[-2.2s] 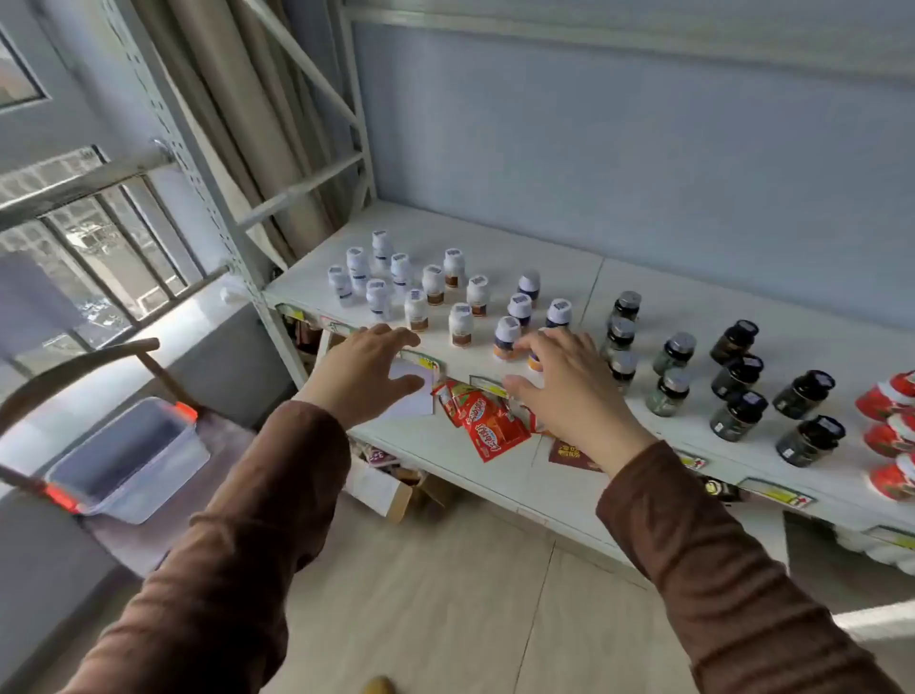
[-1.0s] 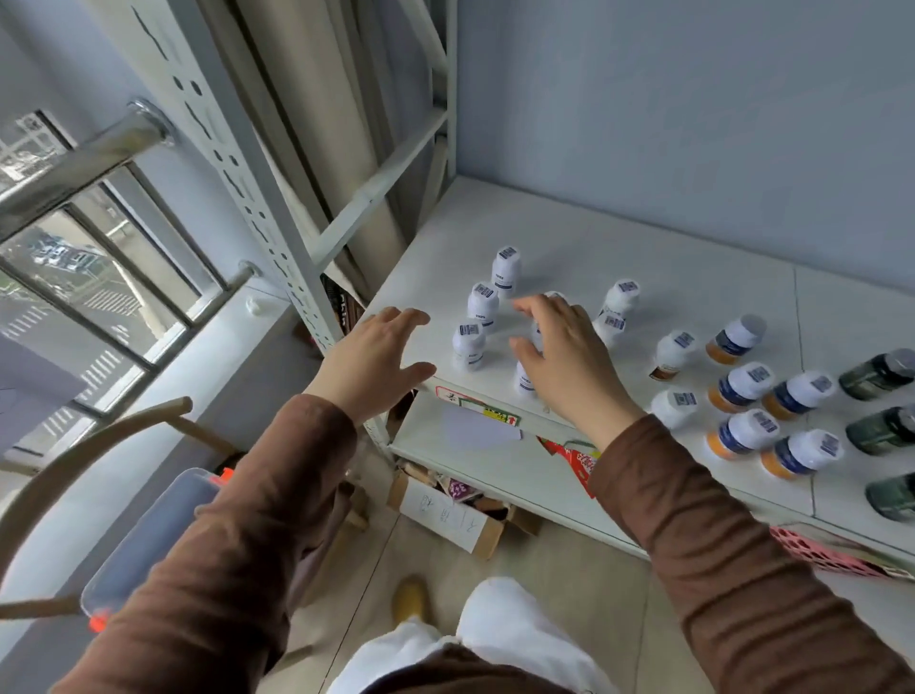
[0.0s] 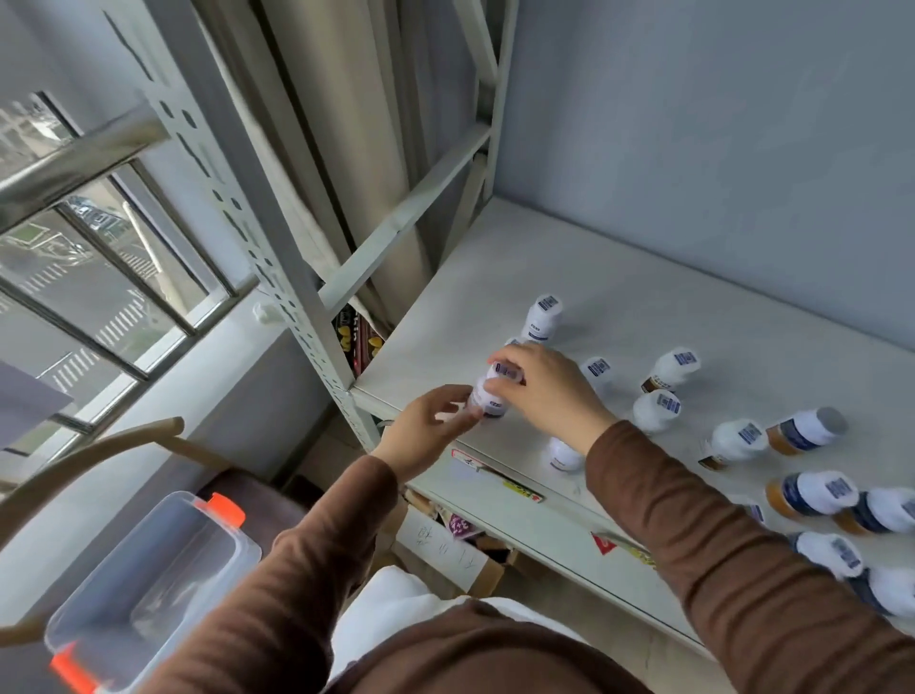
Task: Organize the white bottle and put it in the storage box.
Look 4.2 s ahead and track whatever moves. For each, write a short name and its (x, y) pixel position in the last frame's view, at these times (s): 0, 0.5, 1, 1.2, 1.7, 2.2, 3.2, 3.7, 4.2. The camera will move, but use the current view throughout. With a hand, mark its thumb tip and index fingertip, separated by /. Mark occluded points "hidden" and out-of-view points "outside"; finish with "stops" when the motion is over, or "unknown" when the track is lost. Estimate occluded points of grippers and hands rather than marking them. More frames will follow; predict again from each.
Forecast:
white bottle with blue-print label: (493, 391) (485, 354) (496, 348) (506, 361) (490, 404) stops
white bottle with blue-print label: (515, 362) (515, 362) (515, 362) (515, 362) (515, 362) (515, 362) (498, 270) (526, 353) (519, 361)
left hand: (482, 408)/(477, 392) (466, 343)/(509, 368) (518, 380)/(492, 349) (515, 398)/(506, 360) (456, 394)/(463, 364) (475, 363)/(481, 333) (485, 289)/(501, 290) (477, 340)/(478, 309) (492, 324)/(499, 298)
right hand: (489, 382)/(491, 367) (466, 296)/(508, 313) (518, 344)/(493, 302) (508, 355)/(511, 329) (468, 403)/(495, 379) (529, 349)/(528, 323) (501, 232)/(513, 242) (525, 353)/(520, 325) (555, 301)/(555, 289)

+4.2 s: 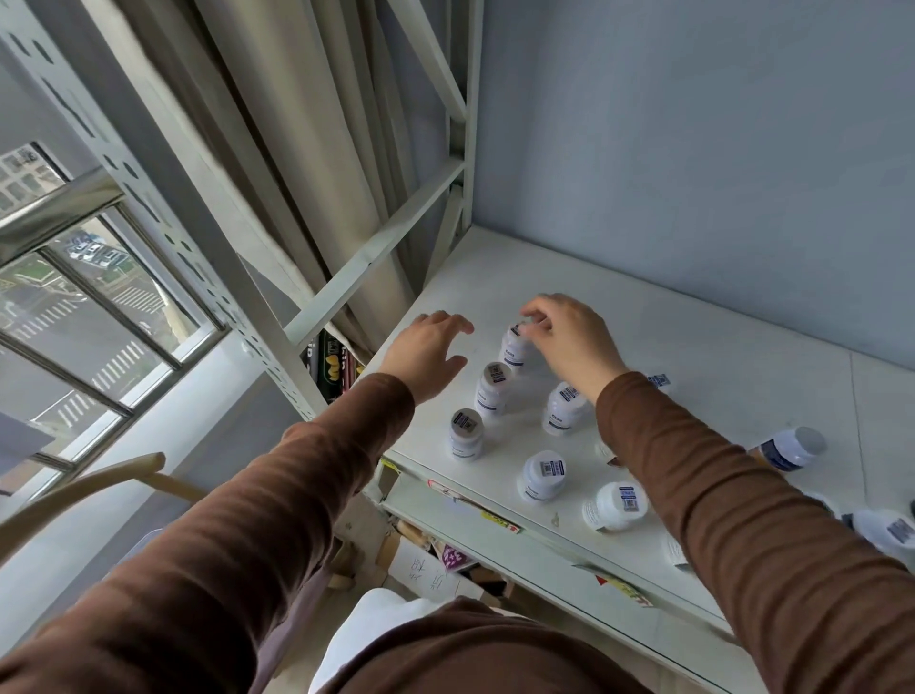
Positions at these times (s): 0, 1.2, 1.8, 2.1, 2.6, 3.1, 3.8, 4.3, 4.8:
white bottle with blue-print label: (518, 342) (487, 250) (520, 290) (523, 334) stops
white bottle with blue-print label: (542, 477) (542, 477) (542, 477) (542, 477) (542, 477) (542, 476) (574, 455) (590, 459) (568, 472)
left hand: (463, 352)/(470, 325) (470, 250)/(507, 279) (494, 324)/(485, 289) (474, 338)/(474, 311) (473, 347)/(475, 320) (501, 485)/(499, 452) (590, 477)/(585, 461) (595, 481)/(595, 466) (574, 522)/(534, 470)
right hand: (524, 326)/(525, 315) (483, 192)/(505, 224) (521, 287)/(525, 261) (525, 333)/(525, 309) (531, 329)/(534, 302) (547, 479)/(532, 445) (593, 423)/(610, 425) (601, 410)/(602, 422) (572, 473)/(557, 441)

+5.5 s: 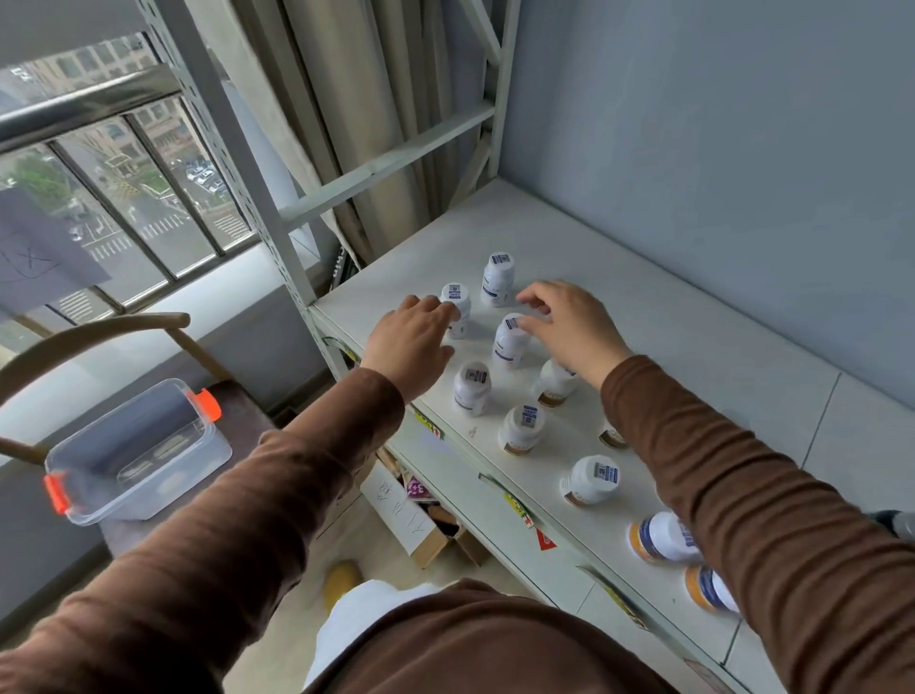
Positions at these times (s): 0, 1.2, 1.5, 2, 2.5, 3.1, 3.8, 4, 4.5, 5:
white bottle with blue-print label: (510, 341) (519, 259) (547, 266) (535, 309) (523, 337) (545, 345) stops
white bottle with brown label: (522, 429) (522, 429) (522, 429) (522, 429) (522, 429) (518, 430) (517, 399) (535, 400) (535, 429) (531, 436)
left hand: (453, 341)/(457, 306) (513, 268)/(541, 293) (546, 301)/(541, 284) (489, 327)/(488, 289) (489, 340)/(492, 315) (500, 458)/(496, 422) (509, 386)/(555, 424) (524, 397)/(552, 409) (504, 463)/(501, 413) (512, 403)/(514, 371)
right hand: (521, 319)/(522, 301) (524, 186)/(550, 213) (553, 222)/(547, 218) (533, 305)/(531, 281) (516, 337)/(514, 302) (533, 431)/(506, 403) (522, 337)/(550, 365) (533, 346)/(549, 364) (530, 430)/(536, 402) (549, 398)/(554, 367)

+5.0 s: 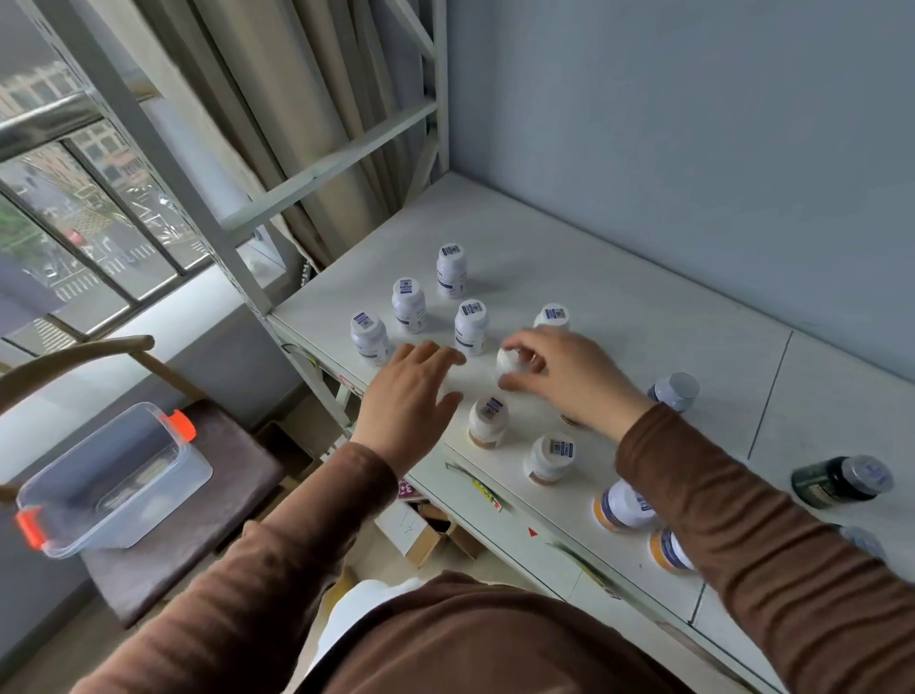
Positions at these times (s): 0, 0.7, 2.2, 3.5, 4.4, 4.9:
white bottle with brown label: (512, 363) (526, 314) (514, 369) stops
white bottle with brown label: (552, 319) (552, 319) (552, 319) (554, 242) (560, 319) (558, 328)
left hand: (462, 389)/(462, 357) (520, 347)/(504, 314) (489, 351)/(490, 310) (536, 246)/(563, 274) (509, 311)/(505, 285) (501, 332)/(501, 310)
right hand: (497, 380)/(502, 350) (539, 303)/(539, 294) (507, 369)/(506, 343) (554, 173)/(579, 209) (563, 310)/(554, 293) (564, 315)/(559, 287)

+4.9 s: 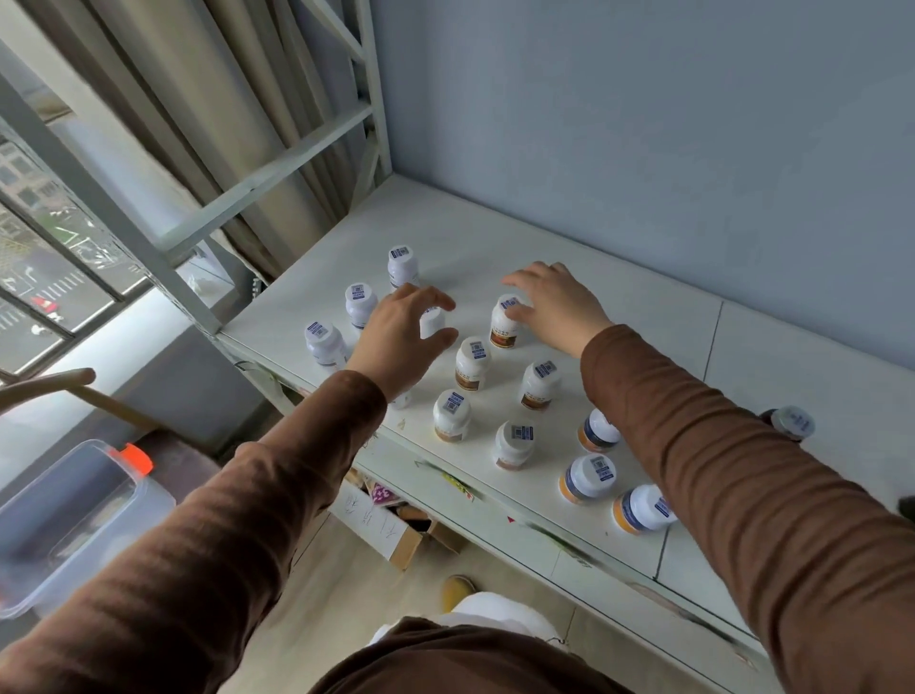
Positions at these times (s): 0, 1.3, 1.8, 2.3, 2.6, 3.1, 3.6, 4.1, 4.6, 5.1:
white bottle with brown label: (513, 445) (558, 416) (551, 414) (529, 448) stops
white bottle with brown label: (539, 385) (539, 385) (539, 385) (539, 385) (539, 385) (544, 386) (583, 317) (594, 299) (573, 368) (560, 395)
left hand: (454, 328)/(452, 307) (544, 413)/(586, 430) (590, 461)/(561, 426) (515, 490)/(490, 440) (520, 475)/(498, 432) (530, 393)/(522, 362) (592, 337)/(570, 325) (604, 327)/(592, 319) (549, 386)/(522, 345) (549, 383)/(537, 361)
right hand: (514, 306)/(507, 279) (582, 371)/(580, 375) (571, 406)/(547, 374) (533, 456)/(522, 425) (537, 445)/(522, 410) (553, 381)/(529, 354) (600, 277)/(610, 289) (620, 258)/(604, 274) (570, 368)/(571, 342) (560, 405)/(550, 370)

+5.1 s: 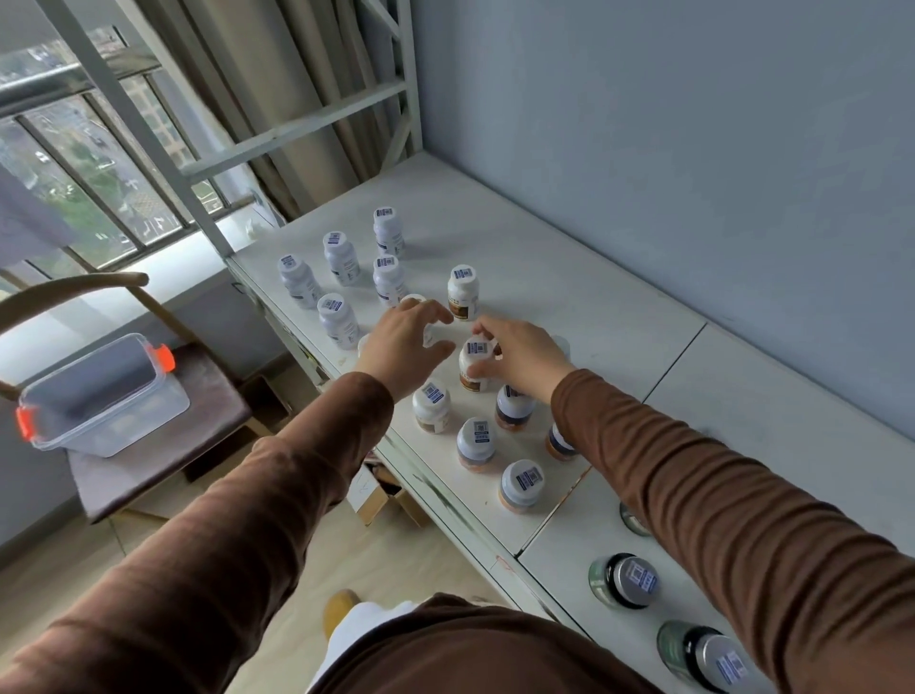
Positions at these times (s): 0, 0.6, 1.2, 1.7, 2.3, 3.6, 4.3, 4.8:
white bottle with blue and orange label: (559, 348) (551, 362) (567, 274) (551, 285) (437, 336) outside outside (91, 378)
left hand: (453, 342)/(451, 320) (529, 351)/(536, 324) (537, 271)/(571, 298) (547, 318)/(540, 302) (407, 382)/(397, 328) outside outside (69, 402)/(73, 395)
right hand: (469, 370)/(474, 337) (555, 356)/(538, 341) (573, 208)/(597, 248) (558, 247)/(558, 251) (433, 316)/(451, 299) outside (0, 364)/(15, 349) (104, 381)/(110, 373)

